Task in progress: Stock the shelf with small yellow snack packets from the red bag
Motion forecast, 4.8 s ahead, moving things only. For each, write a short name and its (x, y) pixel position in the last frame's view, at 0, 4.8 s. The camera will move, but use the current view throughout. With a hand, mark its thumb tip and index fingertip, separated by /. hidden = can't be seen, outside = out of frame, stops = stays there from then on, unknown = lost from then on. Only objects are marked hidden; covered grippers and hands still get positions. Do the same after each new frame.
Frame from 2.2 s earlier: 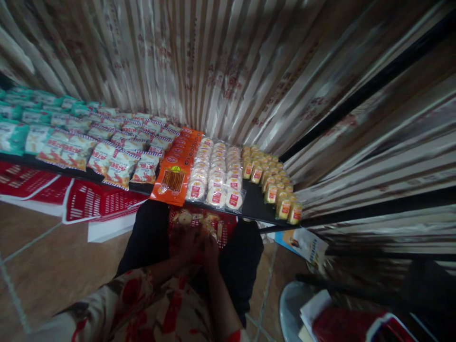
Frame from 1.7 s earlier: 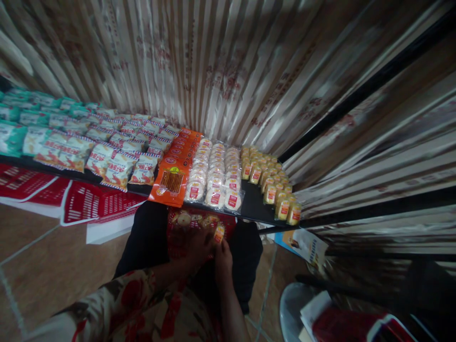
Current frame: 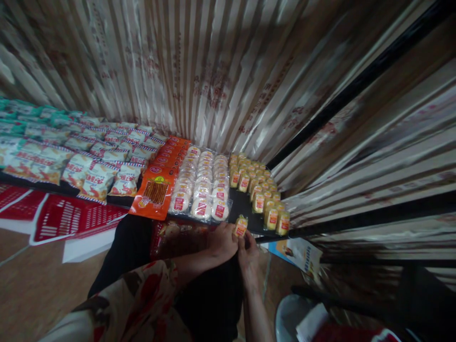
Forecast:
small yellow snack packet: (241, 226) (247, 187)
right hand: (241, 235)/(241, 230) (253, 199)/(252, 192)

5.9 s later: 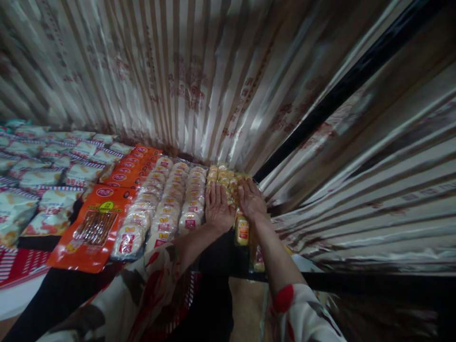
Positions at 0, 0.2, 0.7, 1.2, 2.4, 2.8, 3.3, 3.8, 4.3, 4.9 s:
left hand: (231, 205)/(223, 187) (233, 203)/(224, 185) (234, 195)/(227, 182) (234, 195)/(227, 182) (228, 184)/(222, 173) (234, 198)/(228, 184) (236, 237)/(234, 215) (231, 235)/(228, 209) (221, 222)/(221, 202) (222, 214)/(218, 196)
right hand: (241, 187)/(242, 180) (243, 184)/(246, 177) (238, 183)/(240, 177) (238, 183)/(238, 176) (234, 180)/(235, 173) (257, 178)/(254, 174) (241, 212)/(240, 201) (227, 204)/(227, 192) (220, 201)/(221, 189) (217, 194)/(219, 183)

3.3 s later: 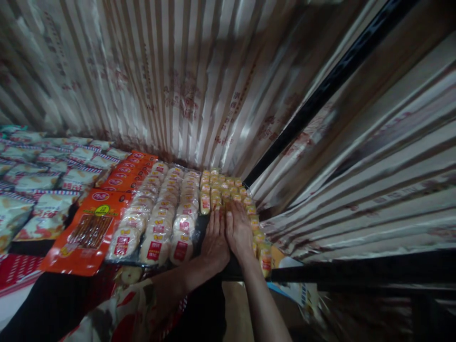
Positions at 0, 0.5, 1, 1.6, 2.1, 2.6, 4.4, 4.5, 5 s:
left hand: (227, 238)/(225, 217) (222, 236)/(220, 212) (213, 224)/(214, 205) (214, 216)/(210, 199) (214, 203)/(213, 191) (213, 192)/(211, 181) (219, 178)/(216, 171) (222, 179)/(218, 173) (225, 195)/(225, 185)
right hand: (230, 213)/(230, 203) (219, 206)/(219, 196) (213, 203)/(213, 192) (209, 197)/(211, 187) (212, 190)/(213, 181) (214, 186)/(214, 179) (224, 183)/(224, 177) (224, 183)/(224, 177) (234, 184)/(235, 179)

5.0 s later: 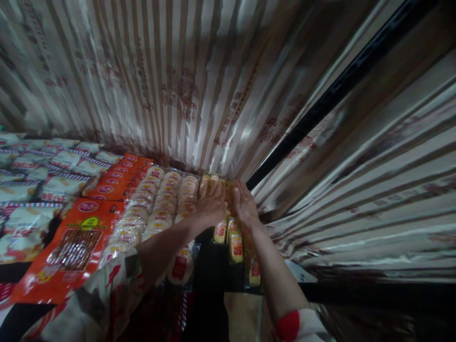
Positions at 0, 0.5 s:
left hand: (227, 202)/(225, 190) (224, 244)/(224, 221)
right hand: (235, 190)/(235, 183) (226, 216)/(226, 206)

